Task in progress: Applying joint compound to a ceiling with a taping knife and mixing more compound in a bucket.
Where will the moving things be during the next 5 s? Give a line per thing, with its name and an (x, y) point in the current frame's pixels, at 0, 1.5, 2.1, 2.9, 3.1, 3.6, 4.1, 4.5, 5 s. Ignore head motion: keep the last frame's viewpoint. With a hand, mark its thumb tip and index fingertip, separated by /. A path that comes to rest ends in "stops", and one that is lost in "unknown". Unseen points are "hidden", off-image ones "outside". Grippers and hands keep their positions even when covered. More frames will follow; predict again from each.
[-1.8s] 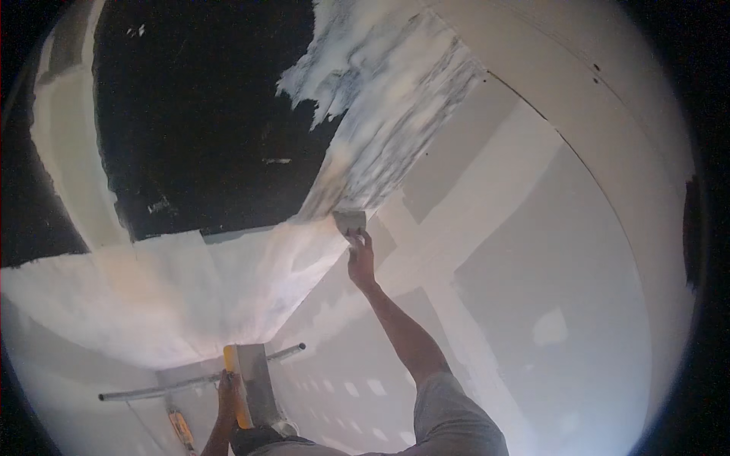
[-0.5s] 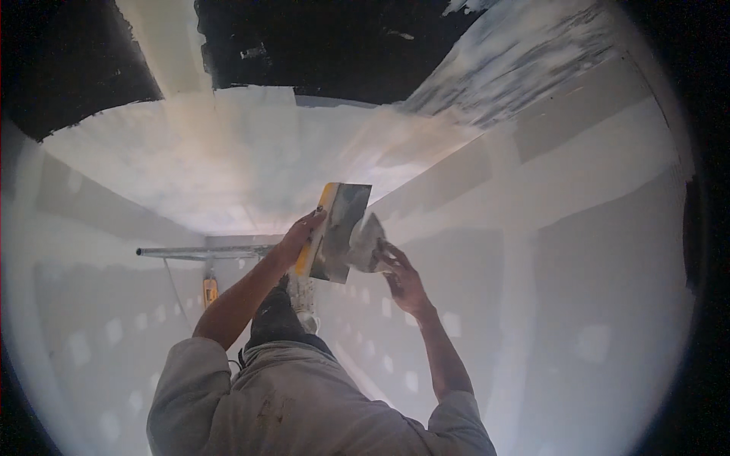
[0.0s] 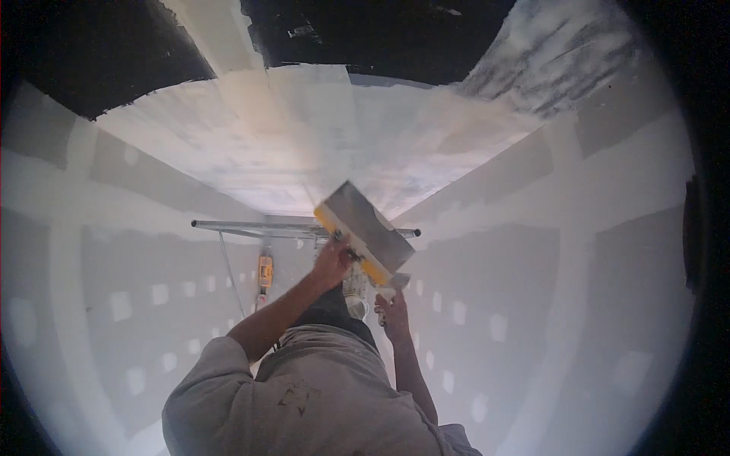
wide taping knife with yellow grip: (363, 234) (352, 212) (314, 203) (343, 228) (339, 248) (292, 286) (241, 312) (229, 291) (296, 217)
small putty knife with white handle: (391, 286) (424, 260) (479, 257) (477, 263) (456, 257) (448, 89) (413, 111) (460, 175) (433, 226)
left hand: (346, 234)/(352, 226) (336, 219)/(339, 210) (302, 206)/(308, 203) (327, 222)/(334, 224) (323, 243)/(331, 244) (278, 285)/(285, 281) (227, 315)/(235, 310) (215, 294)/(220, 288) (278, 213)/(291, 212)
right hand: (379, 295)/(391, 278) (418, 276)/(428, 266) (471, 281)/(487, 266) (487, 283)/(491, 273) (459, 287)/(462, 270) (450, 116)/(462, 103) (413, 150)/(423, 136) (465, 213)/(473, 209) (439, 256)/(444, 249)

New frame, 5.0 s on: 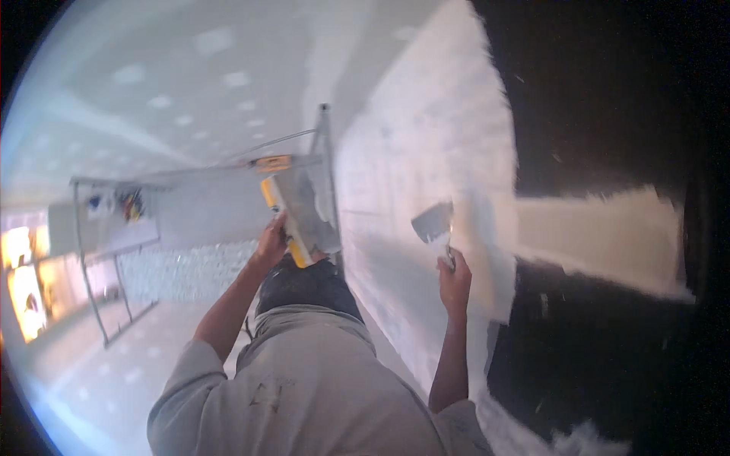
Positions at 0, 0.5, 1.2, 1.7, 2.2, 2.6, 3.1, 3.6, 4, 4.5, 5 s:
wide taping knife with yellow grip: (299, 217) (295, 208) (307, 232) (326, 206) (329, 222) (317, 210) (322, 132) (252, 202) stops
small putty knife with white handle: (435, 227) (435, 251) (376, 245) (364, 213) (368, 192) (415, 183) (362, 145) (277, 211) stops
left hand: (280, 213)/(293, 212) (279, 205)/(291, 203) (292, 228)/(298, 227) (312, 196)/(318, 197) (312, 214)/(318, 216) (303, 205)/(307, 204) (313, 139)/(315, 138) (283, 139)/(290, 136) (343, 384)/(349, 375) (336, 343)/(342, 340) (300, 217)/(278, 208)
right hand: (441, 257)/(446, 251) (437, 274)/(430, 275) (386, 268)/(382, 253) (374, 223)/(371, 222) (376, 199)/(376, 198) (399, 187)/(403, 186) (364, 166)/(366, 149) (371, 202)/(370, 193) (477, 244)/(493, 231) (500, 213)/(516, 219) (549, 263)/(547, 274)

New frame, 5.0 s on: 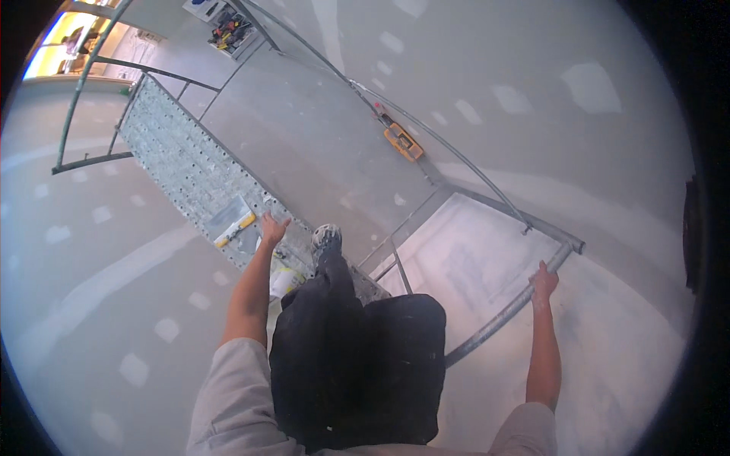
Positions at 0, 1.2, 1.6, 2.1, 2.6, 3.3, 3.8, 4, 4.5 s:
left hand: (290, 217)/(267, 208) (252, 249)/(228, 253) (256, 293)/(233, 292) (227, 304)/(208, 318) (197, 317)/(177, 330) (246, 222)/(226, 207) (293, 247)/(276, 215) (413, 254)/(413, 211) (351, 222)/(355, 206)
right hand: (544, 257)/(542, 267) (530, 322)/(528, 329) (522, 354)/(521, 361) (533, 236)/(536, 247) (551, 285)/(550, 298) (432, 271)/(442, 272) (477, 373)/(487, 370) (465, 343)/(476, 338) (482, 341)/(481, 338)

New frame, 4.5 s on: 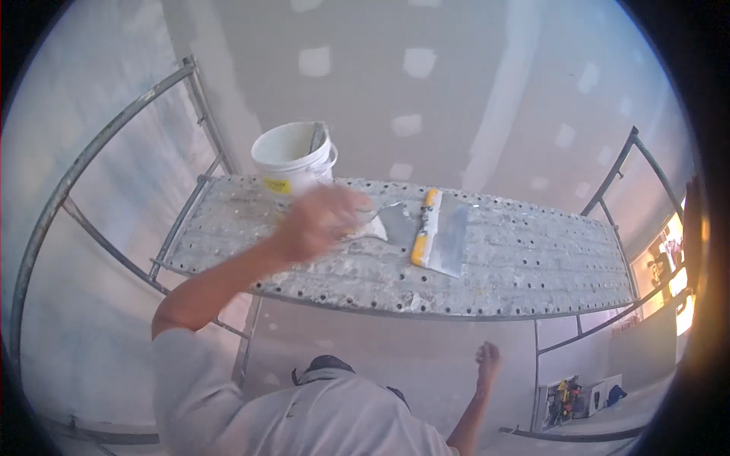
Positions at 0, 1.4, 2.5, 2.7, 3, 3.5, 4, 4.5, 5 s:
white plastic bucket: (294, 160) (113, 278) (404, 158) (391, 134) (348, 74) (305, 143) (254, 268) (301, 307) (313, 288)
left hand: (358, 223)/(362, 207) (72, 247)/(75, 246) (388, 142)/(380, 127) (372, 122)/(359, 110) (328, 75)/(306, 69) (274, 146)/(255, 151) (245, 275)/(232, 277) (281, 316)/(271, 314) (296, 297)/(289, 294)
right hand: (485, 344)/(484, 341) (392, 318)/(392, 323) (426, 324)/(422, 324) (414, 320)/(414, 320) (446, 284)/(451, 278) (405, 348)/(402, 350) (405, 367)/(403, 372) (433, 389)/(434, 391) (431, 319)/(437, 310)

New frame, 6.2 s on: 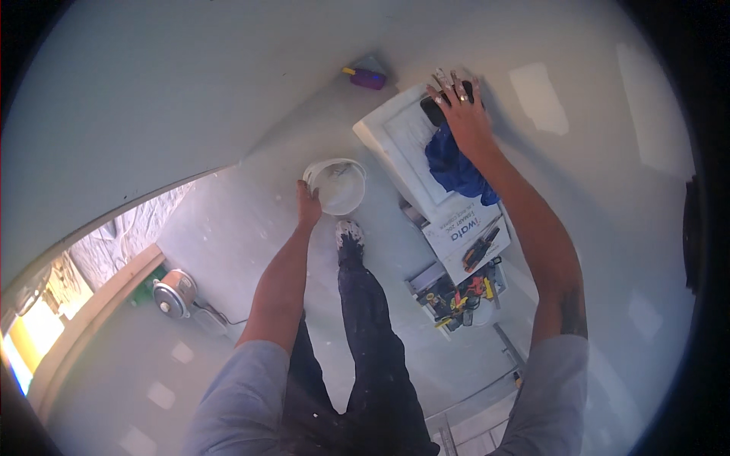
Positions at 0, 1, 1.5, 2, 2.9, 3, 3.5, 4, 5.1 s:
white plastic bucket: (335, 187) outside stops
left hand: (317, 186)/(306, 178) (309, 230)/(293, 223) (263, 139)/(234, 151) (159, 327)/(147, 324) (254, 359)/(252, 360) (256, 339)/(254, 342) (347, 210)/(348, 203) (370, 197)/(368, 186) (245, 114)/(249, 106)
right hand: (456, 112)/(438, 85) (423, 423)/(433, 417) (412, 422)/(420, 415) (413, 405)/(413, 396) (412, 309)/(416, 305) (433, 274)/(440, 269) (510, 286)/(540, 269) (496, 312)/(486, 305) (487, 432)/(481, 428)

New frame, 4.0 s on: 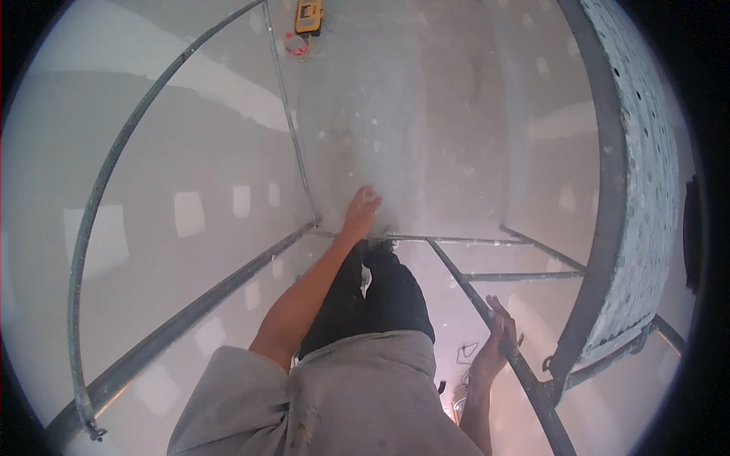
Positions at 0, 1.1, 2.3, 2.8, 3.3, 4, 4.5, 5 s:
small putty knife with white handle: hidden hidden outside outside (592, 446) outside (595, 449) (558, 454)
left hand: (379, 200)/(378, 188) (256, 114)/(260, 106) outside outside (596, 441)/(590, 444) (596, 425)/(594, 426) (608, 427)/(605, 426) (569, 450)/(567, 448)
right hand: (501, 317)/(492, 309) (487, 437)/(482, 433) outside outside (593, 444)/(590, 443) (587, 453)/(584, 455) (599, 445)/(596, 447) (558, 453)/(556, 455)

